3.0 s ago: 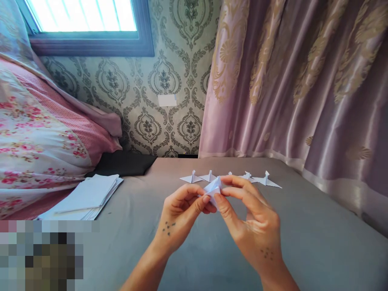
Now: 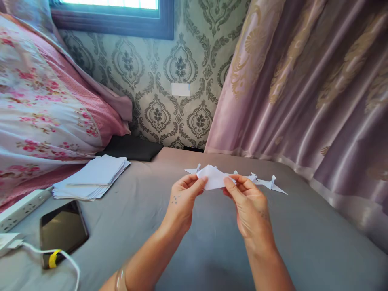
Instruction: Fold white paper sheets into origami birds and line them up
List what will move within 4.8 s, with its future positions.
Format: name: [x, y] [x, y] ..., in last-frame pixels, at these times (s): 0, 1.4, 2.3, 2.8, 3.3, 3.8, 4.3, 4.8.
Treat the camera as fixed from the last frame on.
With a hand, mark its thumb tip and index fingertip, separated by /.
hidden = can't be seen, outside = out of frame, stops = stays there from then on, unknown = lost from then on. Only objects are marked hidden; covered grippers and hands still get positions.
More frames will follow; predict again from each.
partly folded white origami paper: [213, 178] [217, 238] [210, 245] [208, 252] [209, 254] [210, 245] [207, 228] [205, 228]
left hand: [209, 177]/[207, 179] [217, 231]/[216, 231] [210, 242]/[211, 245] [208, 240]/[209, 243] [212, 241]/[211, 244] [210, 233]/[206, 238] [204, 221]/[201, 224] [195, 222]/[202, 224]
right hand: [226, 179]/[226, 177] [224, 235]/[226, 234] [218, 250]/[215, 248] [217, 250]/[212, 249] [216, 247]/[217, 244] [218, 231]/[212, 231] [214, 221]/[211, 218] [217, 225]/[210, 221]

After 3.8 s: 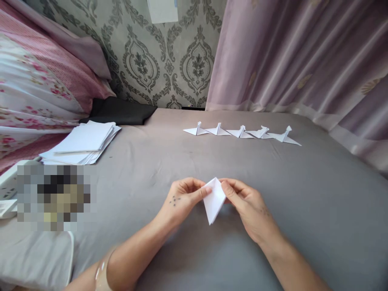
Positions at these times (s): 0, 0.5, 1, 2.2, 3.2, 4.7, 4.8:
partly folded white origami paper: [213, 199] [211, 183] [209, 183] [209, 180] [209, 180] [215, 170] [214, 165]
left hand: [214, 188]/[210, 193] [208, 177]/[204, 180] [198, 179]/[205, 180] [202, 174]/[201, 180] [203, 183]/[207, 182] [214, 173]/[208, 165] [216, 172]/[210, 164]
right hand: [223, 185]/[216, 186] [218, 177]/[215, 174] [222, 180]/[214, 177] [217, 175]/[216, 182] [220, 183]/[208, 180] [229, 171]/[225, 162] [227, 173]/[225, 161]

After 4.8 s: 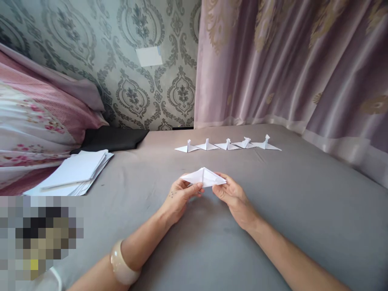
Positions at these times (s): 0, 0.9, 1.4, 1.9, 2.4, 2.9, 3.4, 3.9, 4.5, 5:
partly folded white origami paper: [204, 178] [207, 193] stops
left hand: [205, 184]/[201, 178] [189, 184]/[197, 183] [196, 198]/[203, 194] [199, 197]/[204, 195] [201, 193]/[203, 195] [200, 191]/[201, 195] [200, 189]/[200, 194] [202, 191]/[200, 194] [203, 195]/[211, 196] [193, 191]/[205, 189]
right hand: [215, 183]/[213, 173] [219, 190]/[211, 191] [222, 200]/[213, 197] [219, 199]/[214, 196] [219, 193]/[216, 198] [219, 194]/[217, 199] [218, 192]/[217, 199] [217, 193]/[217, 198] [221, 191]/[218, 193] [220, 203]/[211, 202]

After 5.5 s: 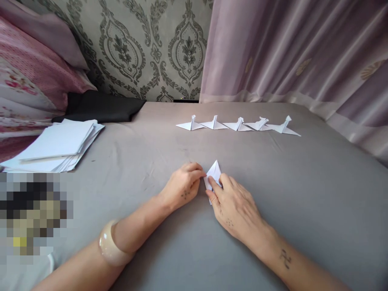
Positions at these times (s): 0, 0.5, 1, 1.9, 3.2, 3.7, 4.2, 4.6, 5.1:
partly folded white origami paper: [213, 179] [214, 181] [215, 182] [226, 174] [223, 174] [232, 172] [225, 172] [228, 175] [225, 183]
left hand: [196, 177]/[207, 178] [204, 187]/[212, 182] [209, 178]/[206, 177] [216, 187]/[218, 184] [219, 185]/[210, 172] [223, 193]/[219, 185] [219, 187]/[216, 183] [219, 183]/[222, 182] [224, 186]/[219, 186]
right hand: [211, 191]/[209, 179] [219, 192]/[217, 185] [235, 183]/[227, 184] [239, 184]/[230, 176] [227, 183]/[222, 183] [230, 180]/[226, 178] [225, 180]/[219, 179] [225, 183]/[220, 179] [226, 183]/[222, 186]

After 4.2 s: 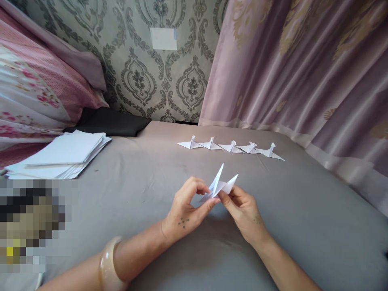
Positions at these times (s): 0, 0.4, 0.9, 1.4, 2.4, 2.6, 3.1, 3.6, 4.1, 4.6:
partly folded white origami paper: [219, 186] [222, 188] [220, 195] [217, 193] [208, 185] [210, 187] [214, 189] [214, 190] [212, 191] [211, 192]
left hand: [214, 199]/[212, 195] [214, 194]/[218, 195] [219, 197]/[214, 198] [216, 191]/[215, 193] [208, 181]/[209, 183] [209, 182]/[210, 184] [213, 186]/[216, 187] [212, 184]/[217, 188] [215, 190]/[217, 192] [214, 189]/[216, 192]
right hand: [219, 193]/[215, 192] [220, 196]/[216, 193] [221, 196]/[217, 198] [220, 196]/[218, 192] [215, 192]/[214, 198] [215, 193]/[213, 203] [211, 194]/[213, 203] [211, 195]/[212, 203] [210, 198]/[215, 210] [218, 193]/[216, 193]

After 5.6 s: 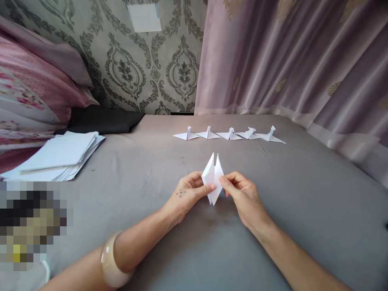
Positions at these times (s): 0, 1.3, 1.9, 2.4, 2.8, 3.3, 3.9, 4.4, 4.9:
partly folded white origami paper: [213, 179] [202, 190] [202, 193] [213, 176] [212, 173] [215, 178] [215, 190] [215, 191] [211, 173]
left hand: [217, 185]/[216, 178] [203, 169]/[205, 176] [208, 175]/[199, 181] [208, 173]/[206, 168] [211, 176]/[206, 173] [212, 181]/[212, 169] [213, 191]/[219, 177] [214, 191]/[220, 188] [209, 171]/[208, 173]
right hand: [219, 177]/[222, 187] [209, 189]/[213, 200] [208, 190]/[214, 200] [218, 178]/[217, 183] [216, 179]/[215, 182] [231, 180]/[222, 177] [225, 185]/[220, 191] [224, 182]/[221, 190] [210, 167]/[210, 154]

